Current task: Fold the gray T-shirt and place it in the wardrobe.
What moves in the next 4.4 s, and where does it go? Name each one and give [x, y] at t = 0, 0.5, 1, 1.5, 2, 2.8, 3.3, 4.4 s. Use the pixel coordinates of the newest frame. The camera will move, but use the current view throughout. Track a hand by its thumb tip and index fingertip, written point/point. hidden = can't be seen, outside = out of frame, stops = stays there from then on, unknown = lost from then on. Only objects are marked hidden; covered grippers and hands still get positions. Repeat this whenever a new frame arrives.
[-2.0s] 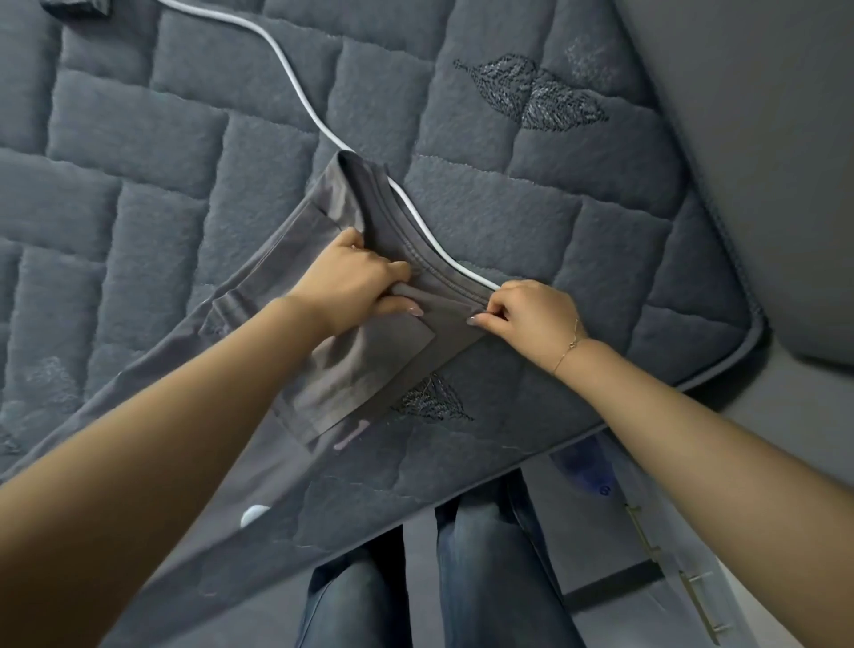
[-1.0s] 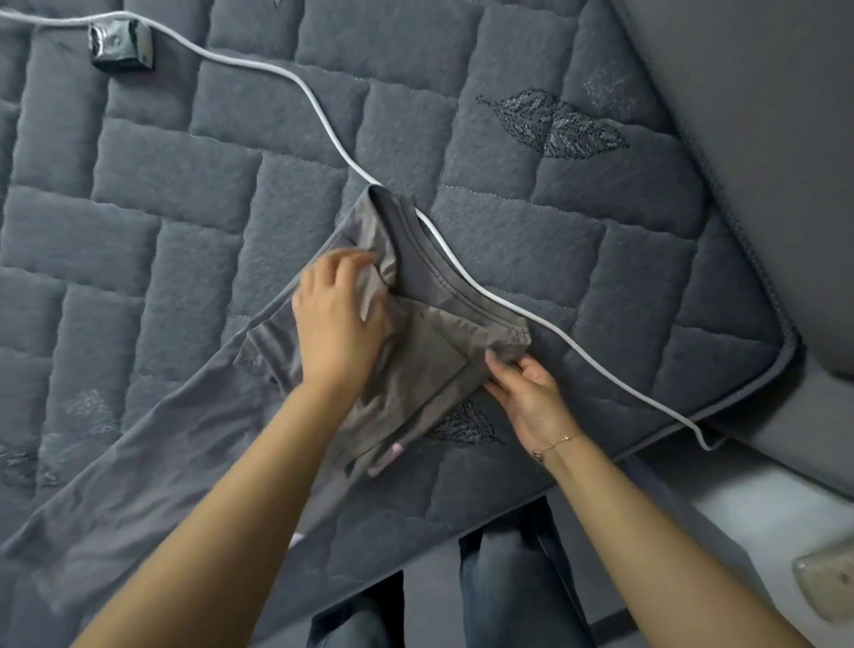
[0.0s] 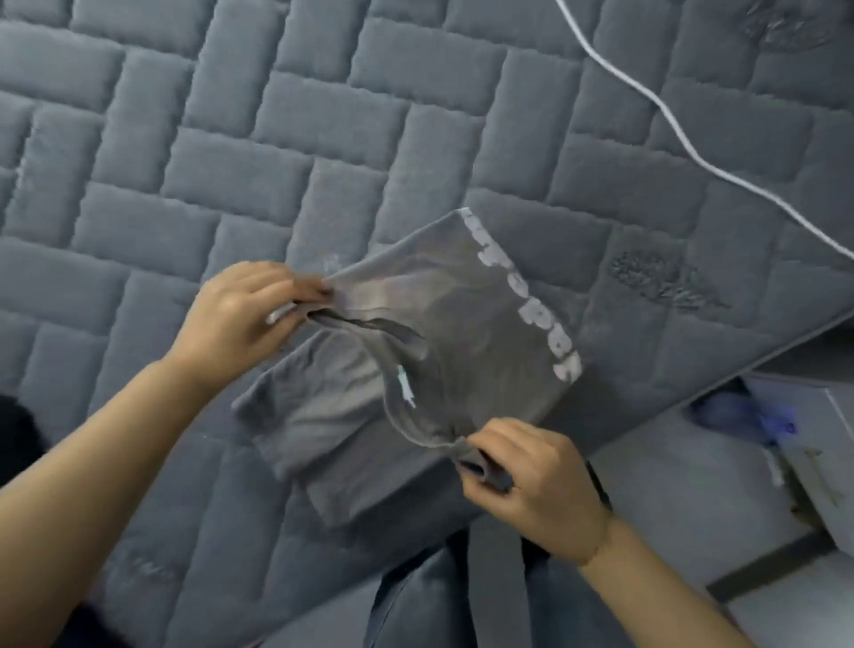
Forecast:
gray printed T-shirt: [434, 354] [352, 418] [320, 412] [345, 435] [351, 434] [322, 488] hidden hidden
left hand: [314, 298]/[321, 296] [187, 412]/[201, 420] [206, 514]/[197, 504] [329, 534]/[340, 527] [339, 536]/[349, 523] [324, 556]/[337, 519] unknown
right hand: [467, 458]/[475, 459] [321, 570]/[320, 569] [340, 443]/[318, 442] [308, 346]/[310, 334] [318, 337]/[319, 334] [246, 466]/[246, 450] unknown

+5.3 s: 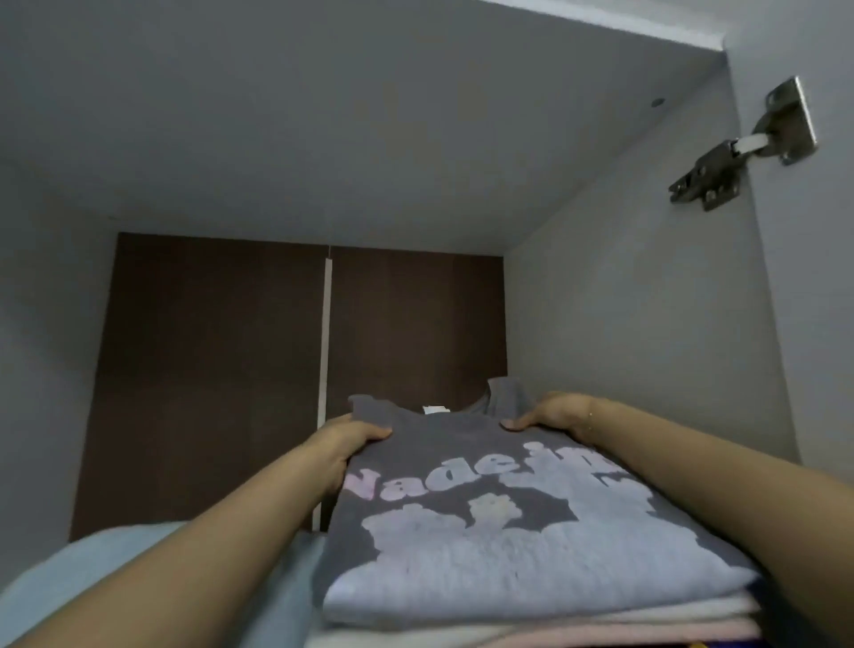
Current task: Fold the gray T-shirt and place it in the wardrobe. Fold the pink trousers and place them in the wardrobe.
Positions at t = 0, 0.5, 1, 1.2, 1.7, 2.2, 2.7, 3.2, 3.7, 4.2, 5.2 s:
gray printed T-shirt: [500, 508] [516, 509] [513, 493] [517, 502] [530, 512] [530, 512] [530, 512] [530, 512] hidden hidden hidden
left hand: [392, 434]/[387, 427] [389, 482]/[386, 474] [399, 538]/[417, 511] [369, 571]/[380, 507] [519, 461]/[499, 469] [521, 526]/[511, 512] unknown
right hand: [497, 428]/[511, 432] [546, 465]/[549, 474] [577, 469]/[576, 479] [610, 511]/[585, 489] [516, 466]/[520, 457] [531, 505]/[535, 495] unknown

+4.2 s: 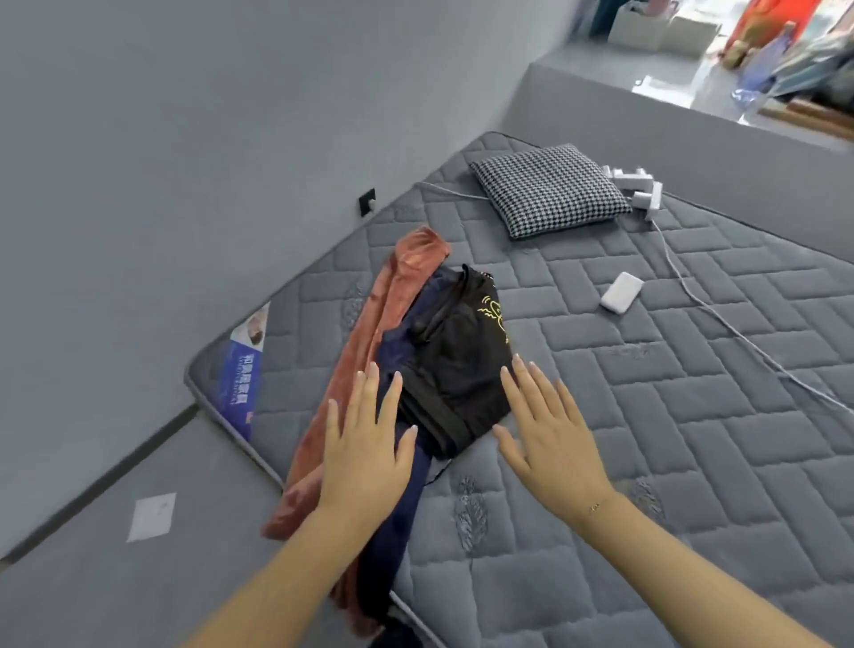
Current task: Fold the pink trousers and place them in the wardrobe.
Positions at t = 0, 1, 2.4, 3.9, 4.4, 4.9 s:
pink velvet trousers: [360, 350] [367, 359] hidden [636, 596] outside outside
left hand: [413, 422]/[395, 367] [376, 376]/[345, 366] [648, 545]/[656, 531] [570, 580]/[577, 570] [746, 584]/[731, 565] outside
right hand: [495, 422]/[505, 367] [446, 423]/[451, 402] [681, 626]/[675, 610] [593, 499]/[605, 494] outside outside

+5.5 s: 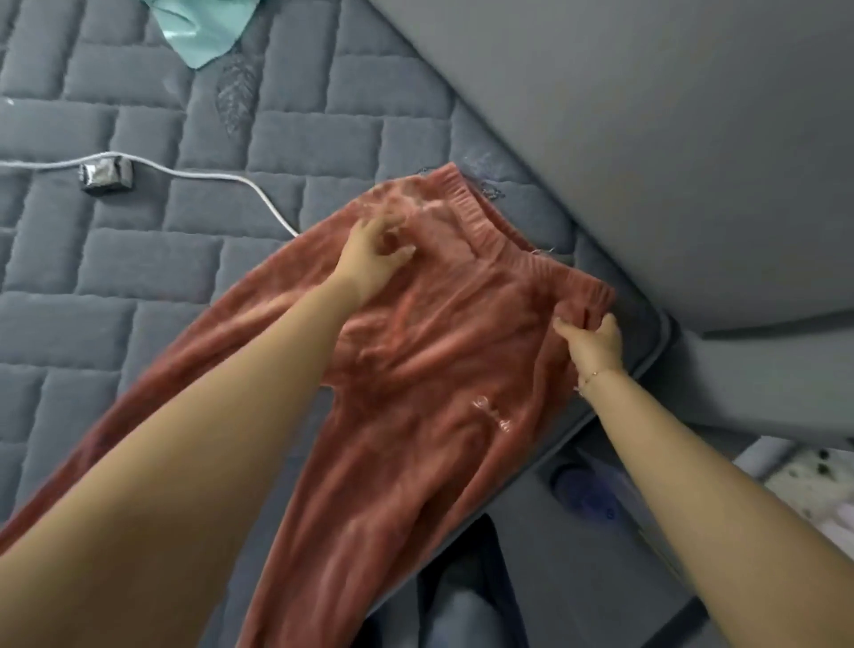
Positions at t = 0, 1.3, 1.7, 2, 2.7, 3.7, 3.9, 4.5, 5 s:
pink velvet trousers: [400, 374] [147, 510] [101, 480] [38, 518] [66, 577] [242, 577] [178, 568] [169, 481] [96, 491]
left hand: [410, 253]/[400, 226] outside outside outside outside outside outside [120, 627]/[190, 608] outside
right hand: [553, 316]/[588, 312] [127, 506]/[146, 486] [111, 535]/[132, 525] [84, 541]/[93, 544] outside [334, 625]/[338, 647] [282, 607]/[287, 627] [307, 492]/[325, 496] [220, 391]/[219, 417]

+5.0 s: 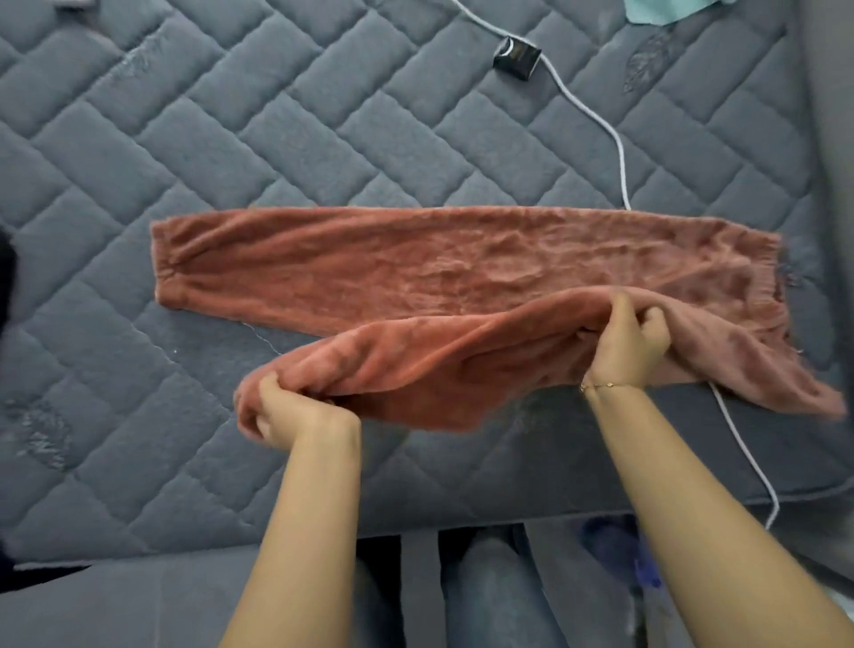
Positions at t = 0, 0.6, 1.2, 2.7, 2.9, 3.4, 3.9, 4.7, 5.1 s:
pink velvet trousers: [494, 301] [458, 264] [391, 279] [589, 287] [580, 276] [596, 257] [578, 272] [565, 283] [565, 285]
left hand: [277, 370]/[287, 369] [268, 280]/[196, 271] [175, 232]/[182, 240] [604, 264]/[596, 263] [619, 205]/[603, 208] [586, 352]/[535, 358] [587, 323]/[568, 327] [565, 362]/[572, 362] [562, 363]/[563, 365]
right hand: [615, 293]/[619, 312] [467, 259]/[455, 246] [366, 215]/[376, 200] [774, 341]/[774, 319] [800, 244]/[817, 219] [768, 259]/[769, 263] [788, 277]/[766, 296] [767, 312]/[753, 299] [730, 242]/[739, 223]

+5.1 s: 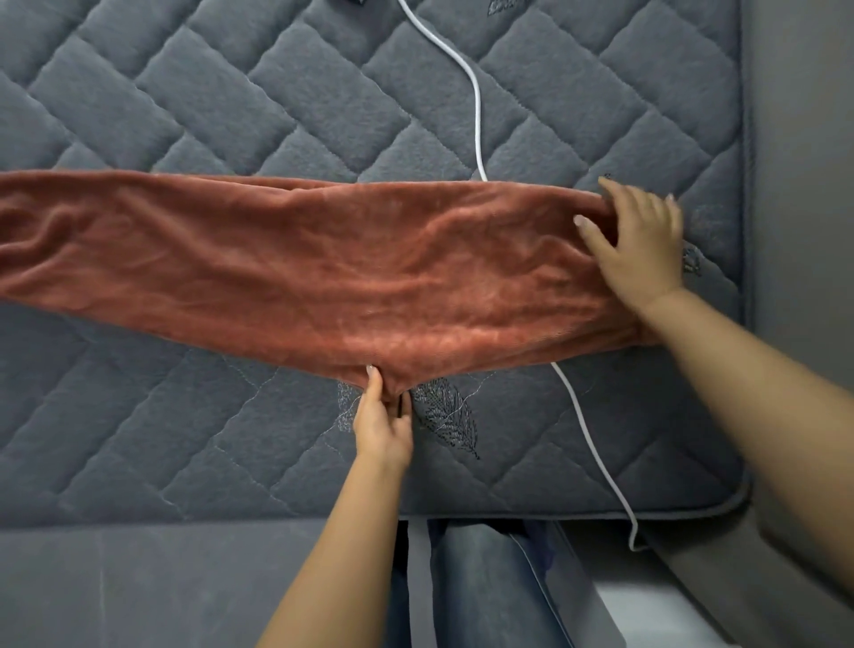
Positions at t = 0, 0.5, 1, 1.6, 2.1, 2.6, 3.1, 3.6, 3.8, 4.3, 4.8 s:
pink velvet trousers: [367, 274] [368, 272] [381, 247] [182, 253] [143, 248] [132, 238] [171, 250] outside outside outside outside
left hand: [378, 362]/[387, 362] [384, 366]/[375, 384] [385, 272]/[387, 252] [132, 219]/[191, 238] [109, 243]/[116, 215] outside [117, 258]/[100, 201] outside outside outside outside
right hand: [583, 220]/[604, 194] [633, 244]/[696, 231] [650, 266]/[623, 253] [193, 237]/[189, 263] [306, 278]/[332, 235] [174, 320]/[190, 249] [305, 239]/[281, 244] [46, 138]/outside outside outside outside/[31, 153]

